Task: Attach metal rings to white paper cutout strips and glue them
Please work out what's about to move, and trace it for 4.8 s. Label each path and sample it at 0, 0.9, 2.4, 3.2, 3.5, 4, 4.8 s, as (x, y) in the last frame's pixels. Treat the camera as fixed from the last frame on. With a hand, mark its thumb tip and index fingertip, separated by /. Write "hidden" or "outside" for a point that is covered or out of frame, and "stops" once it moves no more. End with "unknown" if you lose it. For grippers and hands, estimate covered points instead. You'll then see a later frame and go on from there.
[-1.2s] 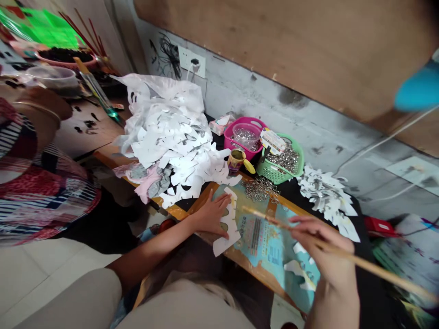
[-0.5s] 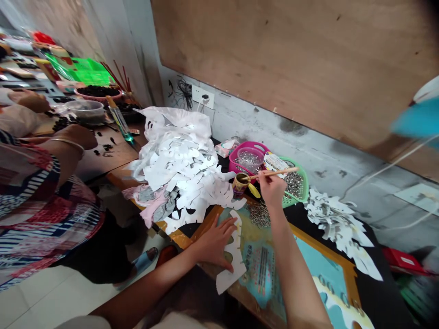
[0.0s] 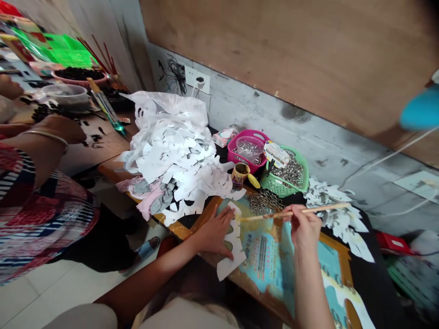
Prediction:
long wooden glue brush: (295, 213) (279, 233) (295, 268) (303, 281) (304, 282) (308, 289) (340, 213)
left hand: (234, 255)/(238, 215) (234, 255)/(238, 213) (233, 259)/(239, 218) (232, 267)/(234, 257) (233, 266)/(234, 257) (233, 267)/(232, 260) (232, 267)/(236, 253)
right hand: (292, 207)/(289, 209) (274, 229)/(272, 234) (290, 259)/(286, 275) (290, 270)/(288, 281) (294, 269)/(290, 281) (292, 273)/(289, 291) (320, 196)/(317, 198)

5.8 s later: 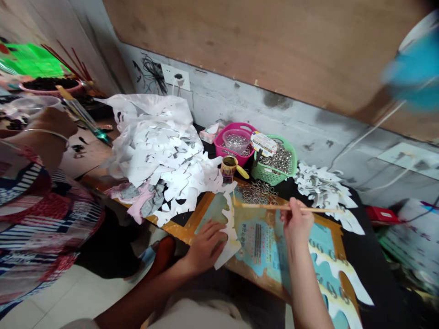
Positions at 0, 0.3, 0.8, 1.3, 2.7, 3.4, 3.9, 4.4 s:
long wooden glue brush: (285, 208) (296, 228) (288, 230) (274, 224) (267, 210) (266, 215) (272, 223) (277, 225)
left hand: (222, 240)/(228, 237) (225, 209)/(229, 203) (226, 200)/(229, 202) (226, 216)/(229, 205) (225, 233)/(228, 204) (224, 233)/(227, 203) (230, 254)/(230, 208) (229, 254)/(231, 211)
right hand: (292, 198)/(290, 208) (306, 221)/(303, 230) (287, 222)/(286, 230) (271, 216)/(270, 227) (266, 202)/(270, 212) (264, 207)/(267, 217) (269, 216)/(274, 227) (275, 217)/(278, 228)

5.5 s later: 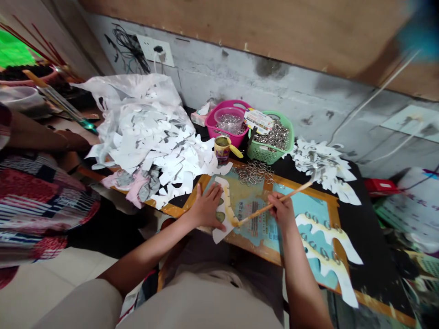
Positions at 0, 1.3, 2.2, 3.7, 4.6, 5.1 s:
long wooden glue brush: (273, 205) (286, 215) (284, 222) (262, 197) (270, 193) (276, 192)
right hand: (268, 194)/(272, 205) (282, 208)/(285, 220) (275, 220)/(276, 221) (254, 193)/(254, 194) (261, 192)/(260, 194) (264, 189)/(262, 192)

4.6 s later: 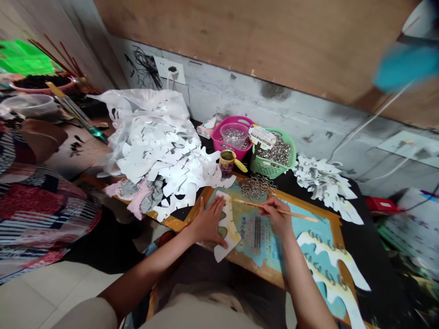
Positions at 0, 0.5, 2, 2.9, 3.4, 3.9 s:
long wooden glue brush: (274, 209) (280, 209) (433, 315) outside outside outside
white notched paper strip: (229, 225) (229, 225) (227, 221) (262, 211) (301, 212) (306, 214)
right hand: (265, 208)/(264, 210) (269, 205)/(267, 208) (432, 306)/(436, 300) outside/(414, 313) (429, 326)/(409, 312) (420, 323)/(405, 311)

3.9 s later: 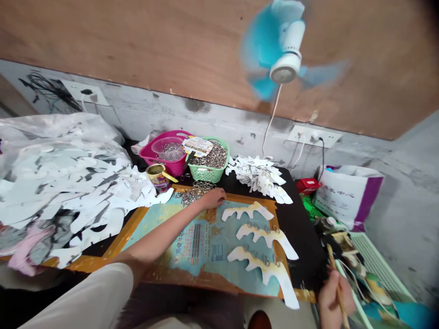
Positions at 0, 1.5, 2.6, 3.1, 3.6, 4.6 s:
long wooden glue brush: (338, 285) (342, 285) (340, 285) (341, 277) (339, 286) (340, 281)
small metal ring: hidden hidden (237, 195) (234, 191) (234, 194) (231, 203)
left hand: (226, 202)/(225, 201) (223, 193)/(221, 190) (240, 193)/(239, 190) (237, 187)/(236, 184) (237, 192)/(236, 189) (235, 204)/(235, 201)

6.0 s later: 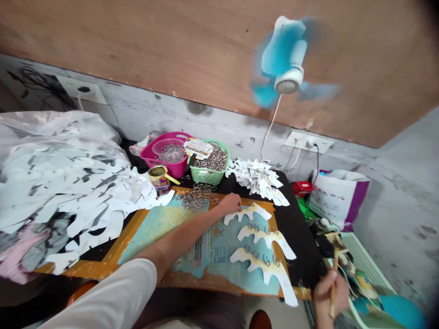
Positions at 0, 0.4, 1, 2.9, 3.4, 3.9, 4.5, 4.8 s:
long wooden glue brush: (334, 281) (336, 273) (333, 280) (333, 280) hidden hidden (164, 166) (160, 162)
white notched paper strip: hidden hidden hidden hidden hidden hidden (103, 220) (114, 221)
left hand: (244, 206)/(242, 202) (233, 198)/(231, 194) (196, 181)/(192, 177) (251, 207)/(250, 203) (248, 205)/(249, 203) (116, 217)/(122, 212) (96, 249)/(105, 225) (109, 244)/(114, 227)

